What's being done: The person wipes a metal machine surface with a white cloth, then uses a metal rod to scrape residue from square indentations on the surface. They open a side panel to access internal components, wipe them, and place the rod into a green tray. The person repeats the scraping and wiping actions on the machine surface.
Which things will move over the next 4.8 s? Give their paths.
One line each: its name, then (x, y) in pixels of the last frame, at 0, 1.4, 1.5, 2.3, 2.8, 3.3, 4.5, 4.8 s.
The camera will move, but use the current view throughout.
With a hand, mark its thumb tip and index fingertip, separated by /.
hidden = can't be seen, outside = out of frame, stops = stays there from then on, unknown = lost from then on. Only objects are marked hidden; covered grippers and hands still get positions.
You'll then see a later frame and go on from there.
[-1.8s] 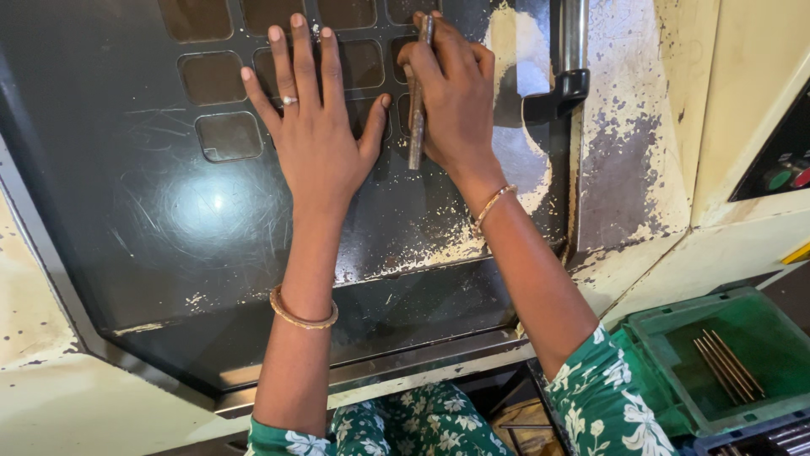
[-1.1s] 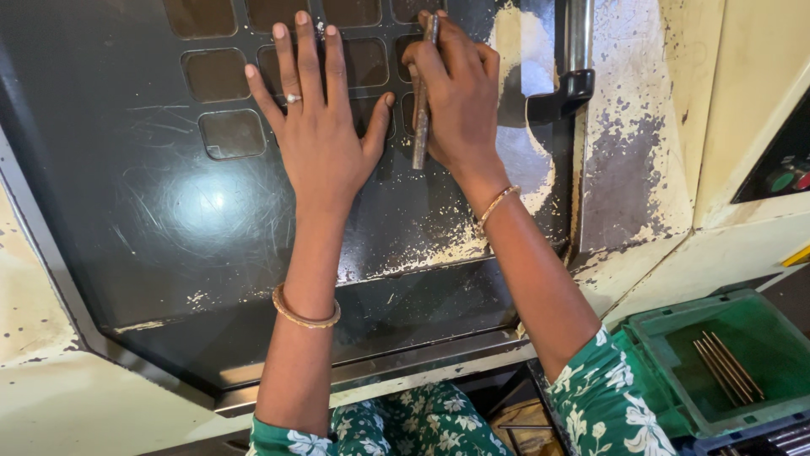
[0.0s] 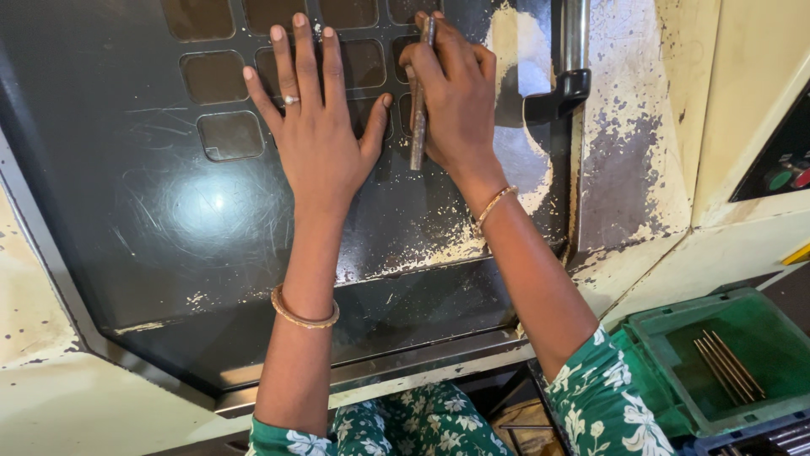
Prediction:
dull steel rod: (421, 94) (424, 96) (424, 96) (425, 94) (427, 93) (426, 94) (476, 77) (645, 61)
right hand: (413, 70)/(409, 60) (417, 75)/(413, 63) (417, 75)/(413, 63) (417, 70)/(413, 60) (419, 68)/(415, 60) (419, 69)/(415, 61) (462, 24)/(456, 26) outside

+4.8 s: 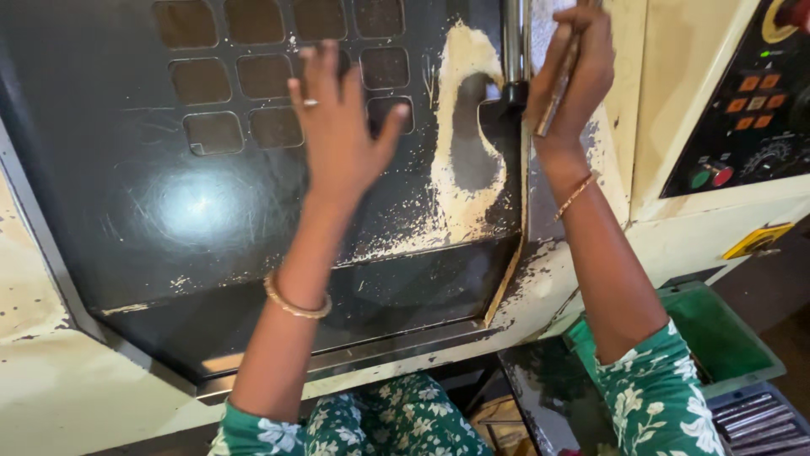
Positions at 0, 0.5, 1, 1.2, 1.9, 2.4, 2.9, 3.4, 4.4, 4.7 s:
dark sliding machine door with handle: (281, 184) (308, 168) (291, 185) (266, 191) (161, 211) (150, 204) (140, 175) (142, 159) stops
dull steel rod: (561, 76) (554, 82) (557, 88) (557, 93) (560, 92) (519, 98) (305, 142) (275, 102) (299, 111) (283, 108)
shiny machined steel rod: hidden hidden hidden hidden hidden (262, 102) (262, 102) (262, 102) (277, 95) (295, 88)
left hand: (403, 106)/(358, 62) (543, 36)/(525, 25) (532, 56)/(517, 51) (504, 64)/(491, 60) (246, 74)/(237, 70) (111, 87)/(97, 69) (98, 93)/(75, 83) (113, 90)/(87, 78) stops
right hand: (563, 22)/(554, 23) (549, 57)/(547, 45) (552, 60)/(550, 53) (557, 62)/(552, 57) (559, 59)/(557, 50) (510, 74)/(500, 67) (299, 147)/(304, 162) (271, 102)/(281, 110) (285, 80)/(283, 85) (296, 70)/(288, 70)

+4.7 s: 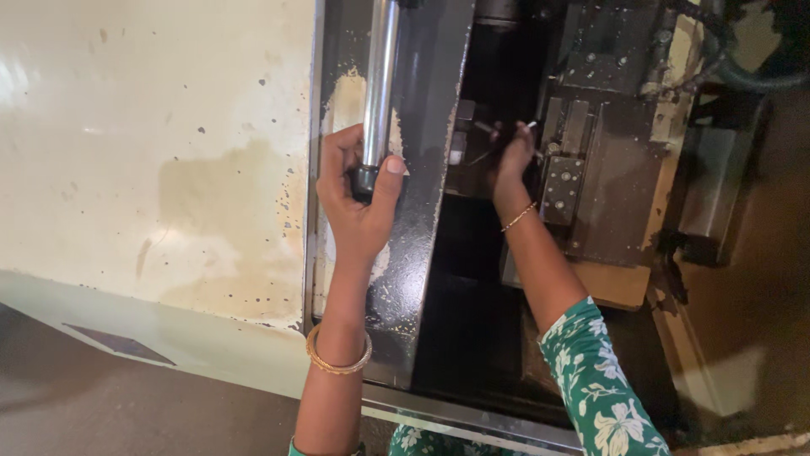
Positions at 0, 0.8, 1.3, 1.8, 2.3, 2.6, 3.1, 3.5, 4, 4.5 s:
dark sliding machine door with handle: (382, 215) (373, 215) (371, 213) (368, 211) (371, 212) (373, 215) (378, 214) (379, 215) (345, 202) (329, 184)
dull steel rod: (496, 149) (493, 134) (475, 132) stops
shiny machined steel rod: (519, 130) (523, 149) (490, 152) (488, 157) (487, 157) (489, 157) (503, 141) (496, 167) (499, 380) outside
left hand: (395, 157)/(368, 132) (395, 156)/(375, 137) (395, 153)/(374, 137) (393, 154)/(373, 139) (395, 156)/(374, 141) (396, 157)/(376, 142) (396, 156)/(373, 142) (395, 161)/(368, 143) (370, 162)/(349, 153) (419, 175)/(412, 183)
right hand: (526, 111)/(517, 108) (517, 129)/(545, 120) (468, 147)/(496, 121) (467, 163)/(497, 129) (466, 166)/(499, 132) (468, 164)/(501, 130) (480, 112)/(482, 120) (460, 166)/(467, 158) (517, 397)/(502, 380) outside

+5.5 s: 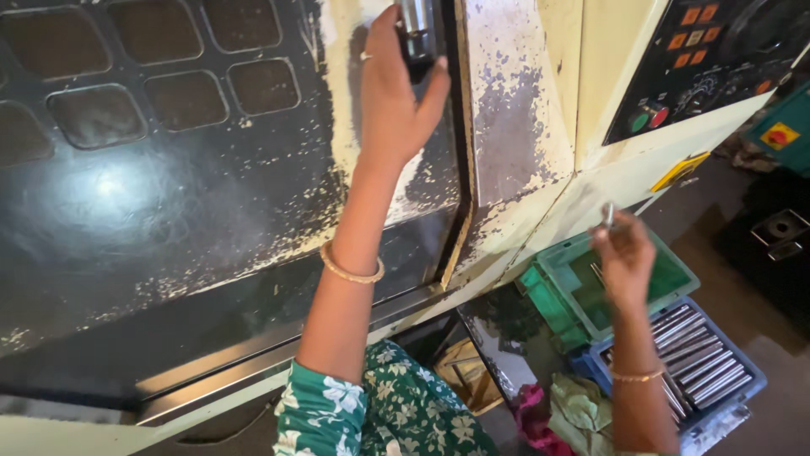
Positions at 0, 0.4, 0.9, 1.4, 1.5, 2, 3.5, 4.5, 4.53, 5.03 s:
dark sliding machine door with handle: (221, 196) (244, 197) (237, 185) stops
shiny machined steel rod: (609, 222) (537, 311) (518, 333) (505, 344) (508, 342) (489, 343) (476, 350) (502, 358) (508, 356) (562, 288)
small metal measuring gauge: (513, 346) (513, 346) (513, 346) (490, 348) (486, 333) (457, 338) (457, 342) (466, 344) (463, 345) (458, 354)
left hand: (438, 62)/(399, 4) (461, 86)/(427, 31) (461, 294)/(464, 289) (489, 352)/(487, 341) (486, 344)/(487, 340) (448, 317)/(458, 331) (449, 317)/(460, 336) (458, 323)/(469, 340) (455, 323)/(467, 339) (450, 327)/(457, 334)
right hand: (595, 233)/(604, 217) (532, 304)/(524, 307) (506, 351)/(518, 326) (497, 357)/(503, 347) (499, 350)/(502, 342) (489, 349)/(485, 336) (485, 344)/(478, 348) (480, 355)/(491, 359) (481, 351)/(497, 360) (559, 274)/(563, 286)

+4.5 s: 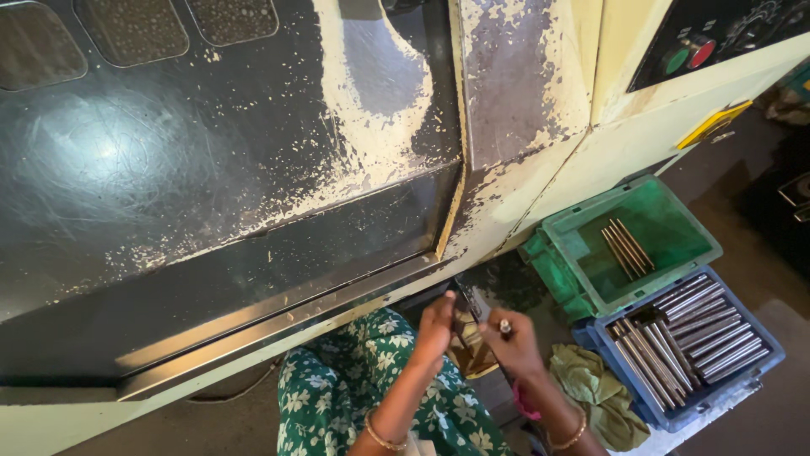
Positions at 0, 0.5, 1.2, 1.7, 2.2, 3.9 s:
shiny machined steel rod: (505, 328) (567, 255) (589, 265) (589, 265) (589, 265) hidden
small metal measuring gauge: (457, 317) (452, 326) (508, 322) hidden hidden hidden
dull steel rod: hidden hidden hidden (662, 359) hidden outside
left hand: (449, 294)/(462, 311) (444, 297)/(452, 304) (509, 326)/(507, 305) (506, 319)/(510, 302) (427, 166)/(426, 127) (479, 43)/outside
right hand: (477, 323)/(493, 332) (565, 240)/(568, 253) (659, 330)/(686, 315) (647, 343)/(663, 330) (734, 200)/(743, 190) outside

